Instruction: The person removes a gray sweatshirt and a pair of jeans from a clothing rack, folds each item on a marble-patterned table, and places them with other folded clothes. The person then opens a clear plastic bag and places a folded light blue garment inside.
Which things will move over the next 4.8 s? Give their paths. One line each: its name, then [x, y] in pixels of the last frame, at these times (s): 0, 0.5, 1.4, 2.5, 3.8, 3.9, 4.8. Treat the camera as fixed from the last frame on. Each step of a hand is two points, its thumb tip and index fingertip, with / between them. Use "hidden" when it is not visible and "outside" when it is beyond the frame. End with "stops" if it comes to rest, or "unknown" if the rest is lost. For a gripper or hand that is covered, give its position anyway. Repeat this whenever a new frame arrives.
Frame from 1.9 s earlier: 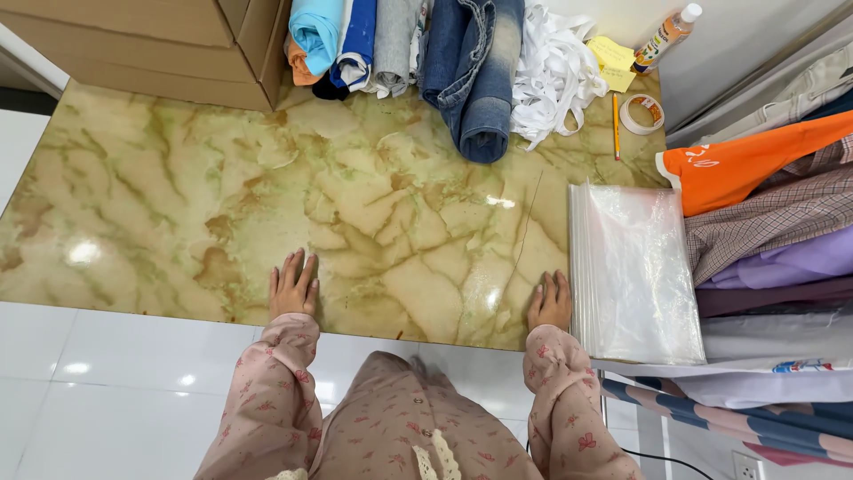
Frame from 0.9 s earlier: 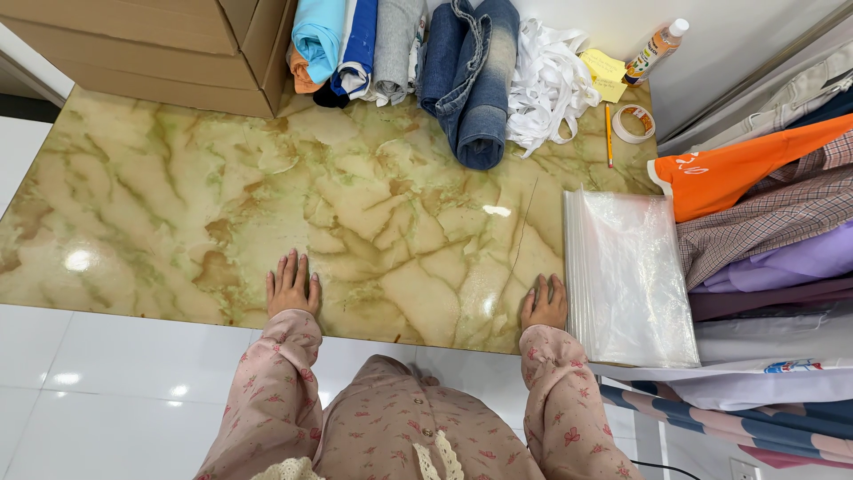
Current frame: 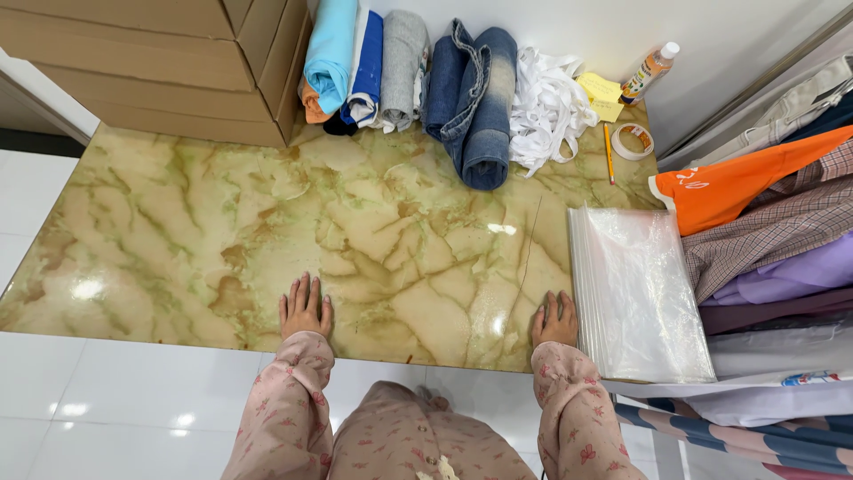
clear plastic zip bag: [640, 293] [640, 293] [633, 283] [404, 223] [281, 227] stops
left hand: [328, 298]/[318, 275] [347, 302]/[322, 274] [403, 268]/[408, 267] [349, 224]/[338, 226] [341, 222]/[350, 239] [333, 219]/[346, 236] [329, 254]/[336, 256]
right hand: [541, 307]/[548, 291] [541, 307]/[551, 290] [585, 307]/[594, 306] [320, 259]/[317, 253] [322, 222]/[350, 213] [319, 224]/[332, 218] [361, 233]/[380, 241]

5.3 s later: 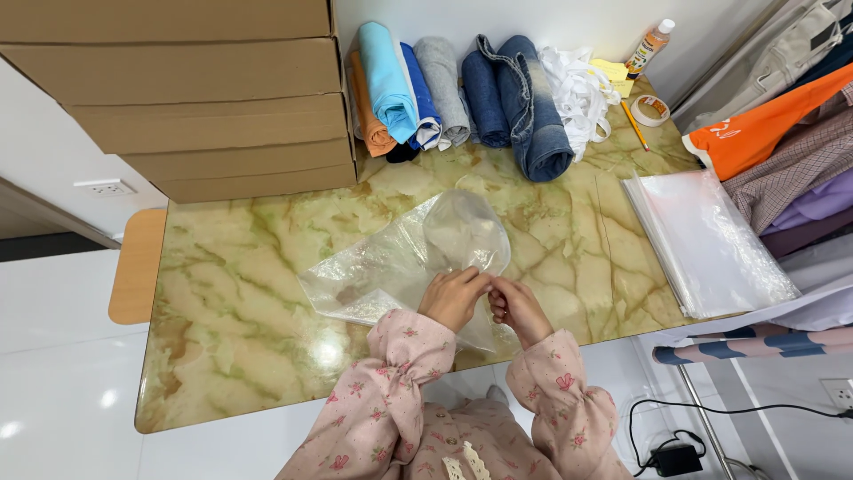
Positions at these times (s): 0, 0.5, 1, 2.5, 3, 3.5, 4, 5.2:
clear plastic zip bag: [407, 264] [410, 266] [413, 266] [405, 267] [394, 264] [380, 258] [386, 247] [390, 234]
left hand: [487, 287]/[487, 287] [449, 293]/[447, 301] [410, 274]/[414, 286] [301, 315]/[284, 302] [407, 288]/[391, 265] [469, 238]/[470, 246] [476, 203]/[477, 220] [481, 225]/[475, 220]
right hand: [489, 276]/[490, 293] [487, 248]/[487, 260] [532, 204]/[524, 216] [506, 275]/[508, 273] [509, 269]/[508, 267] [471, 259]/[475, 257] [479, 222]/[475, 207] [483, 206]/[471, 195]

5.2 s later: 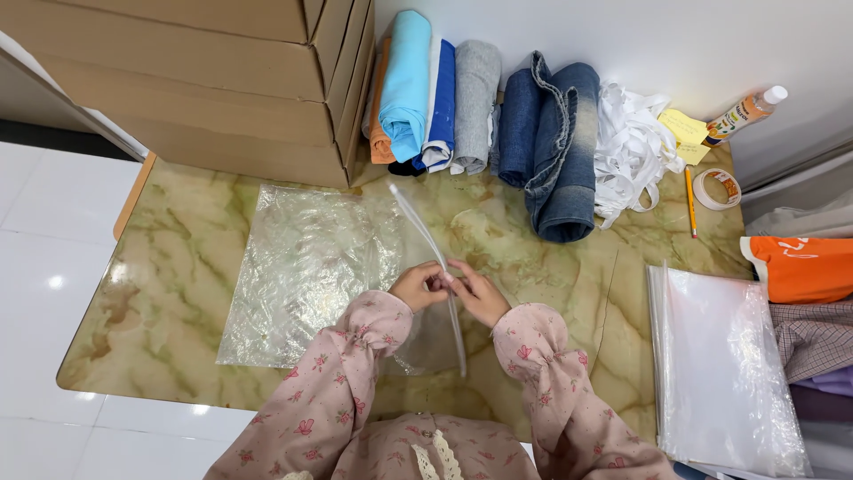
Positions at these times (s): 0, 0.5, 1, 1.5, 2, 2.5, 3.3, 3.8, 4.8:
clear plastic zip bag: [340, 277] [327, 267] [303, 260] [302, 272] [320, 275] [316, 281] [334, 280] [344, 283] [337, 277]
rolled light blue garment: [405, 83] [405, 83] [397, 79] [440, 178] [501, 279] [473, 286] [501, 290] [517, 307] [509, 330]
left hand: [448, 292]/[442, 284] [367, 243]/[365, 252] [366, 245]/[360, 253] [377, 257]/[370, 264] [411, 275]/[404, 280] [406, 291]/[399, 295] [445, 306]/[439, 301] [466, 308]/[459, 309] [420, 276]/[418, 283]
right hand: [449, 278]/[444, 258] [451, 240]/[450, 236] [372, 94]/[415, 100] [447, 195]/[472, 179] [500, 292]/[521, 306] [488, 297]/[473, 243] [481, 292]/[511, 297] [508, 313]/[525, 303] [515, 341]/[508, 311]

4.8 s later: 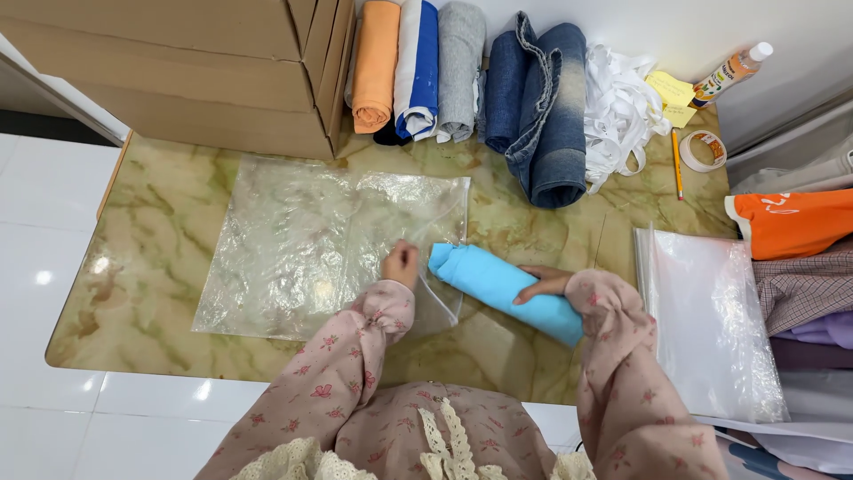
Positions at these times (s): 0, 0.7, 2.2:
rolled light blue garment: [504, 291] [394, 223] [369, 212]
left hand: [415, 244]/[414, 252] [461, 257]/[453, 268] [395, 203]/[407, 200]
right hand: [510, 300]/[503, 275] [450, 262]/[458, 251] [437, 256]/[438, 268]

